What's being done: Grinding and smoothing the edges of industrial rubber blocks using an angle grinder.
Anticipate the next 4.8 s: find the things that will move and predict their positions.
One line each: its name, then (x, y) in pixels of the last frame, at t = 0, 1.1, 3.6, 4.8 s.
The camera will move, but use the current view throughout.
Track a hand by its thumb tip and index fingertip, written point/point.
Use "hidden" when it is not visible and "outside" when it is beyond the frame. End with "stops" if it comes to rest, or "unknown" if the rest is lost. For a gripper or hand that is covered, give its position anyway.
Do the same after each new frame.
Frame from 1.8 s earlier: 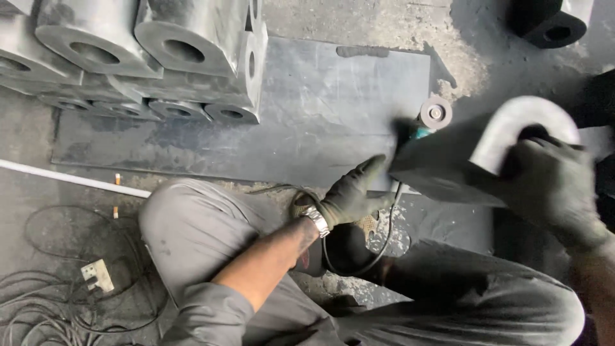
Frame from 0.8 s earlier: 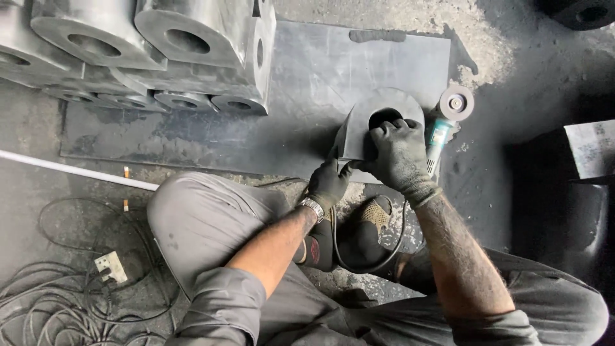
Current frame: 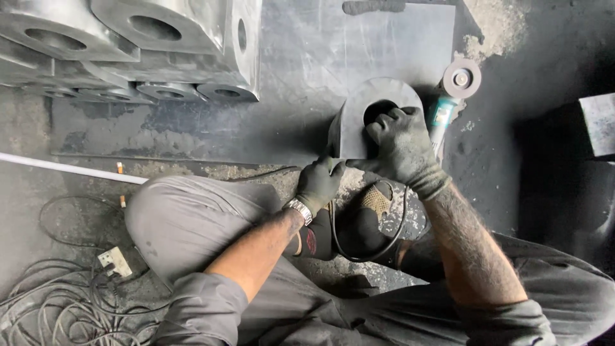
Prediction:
D-shaped rubber block with a round hole: (377, 119) (371, 139) stops
teal angle grinder with a green disc: (446, 108) (441, 109) (419, 213) (419, 256)
left hand: (343, 163)/(332, 163) (342, 202)/(345, 189) unknown
right hand: (351, 167)/(375, 131) (423, 135)/(436, 135) (416, 249)/(412, 234) (412, 284)/(411, 273)

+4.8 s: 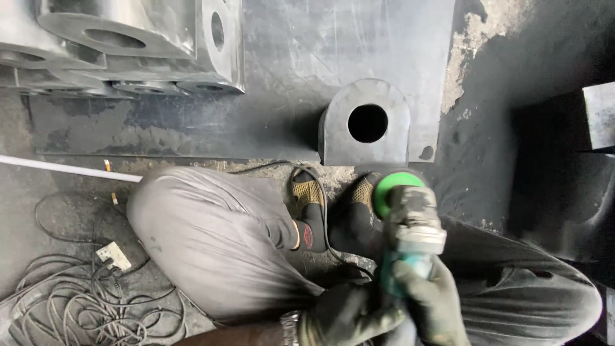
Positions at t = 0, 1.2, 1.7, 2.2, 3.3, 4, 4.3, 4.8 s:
teal angle grinder with a green disc: (409, 250) (363, 230) (374, 239) (375, 240) (374, 230) (435, 252) (435, 253) (379, 238)
right hand: (401, 267)/(399, 254) (355, 248)/(355, 236) (363, 264)/(365, 240) (365, 261)/(367, 242) (362, 249)/(363, 233) (442, 280)/(440, 262) (434, 275)/(431, 258) (369, 245)/(368, 235)

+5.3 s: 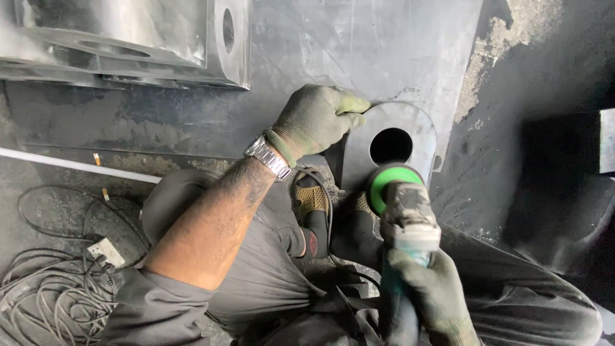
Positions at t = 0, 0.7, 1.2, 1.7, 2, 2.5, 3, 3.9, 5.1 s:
teal angle grinder with a green disc: (406, 250) (388, 233) (389, 255) (391, 253) (428, 239) (429, 248) (420, 244) (416, 247) (400, 260)
left hand: (362, 120)/(364, 105) (362, 120)/(365, 108) (361, 120)/(364, 108) (361, 117)/(365, 105) (362, 117)/(365, 104) (360, 116)/(363, 103) (360, 116)/(364, 102) (359, 117)/(362, 105) (375, 117)/(371, 108)
right hand: (394, 258)/(391, 248) (382, 245)/(379, 232) (384, 263)/(383, 247) (389, 265)/(387, 247) (421, 252)/(415, 239) (421, 260)/(414, 244) (408, 252)/(405, 236) (401, 254)/(398, 244) (391, 273)/(389, 257)

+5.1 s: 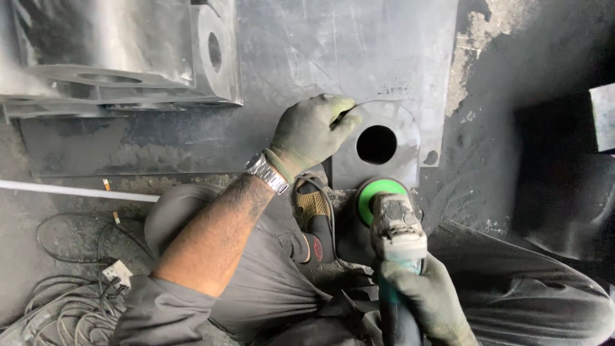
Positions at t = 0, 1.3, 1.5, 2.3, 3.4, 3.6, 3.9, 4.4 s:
teal angle grinder with a green disc: (397, 258) (404, 269) (391, 270) (428, 255) (412, 258) (399, 266) (411, 260) (410, 261)
left hand: (355, 118)/(351, 110) (385, 121)/(423, 96) (394, 115)/(397, 87) (392, 100)/(386, 97) (390, 99)/(386, 96) (391, 99)/(386, 97) (393, 101)/(387, 98) (396, 102)/(388, 102)
right hand: (388, 271)/(387, 256) (399, 288)/(395, 271) (379, 282)/(379, 262) (421, 271)/(418, 257) (402, 267)/(401, 255) (392, 280)/(391, 257) (406, 275)/(404, 252) (407, 273)/(406, 249)

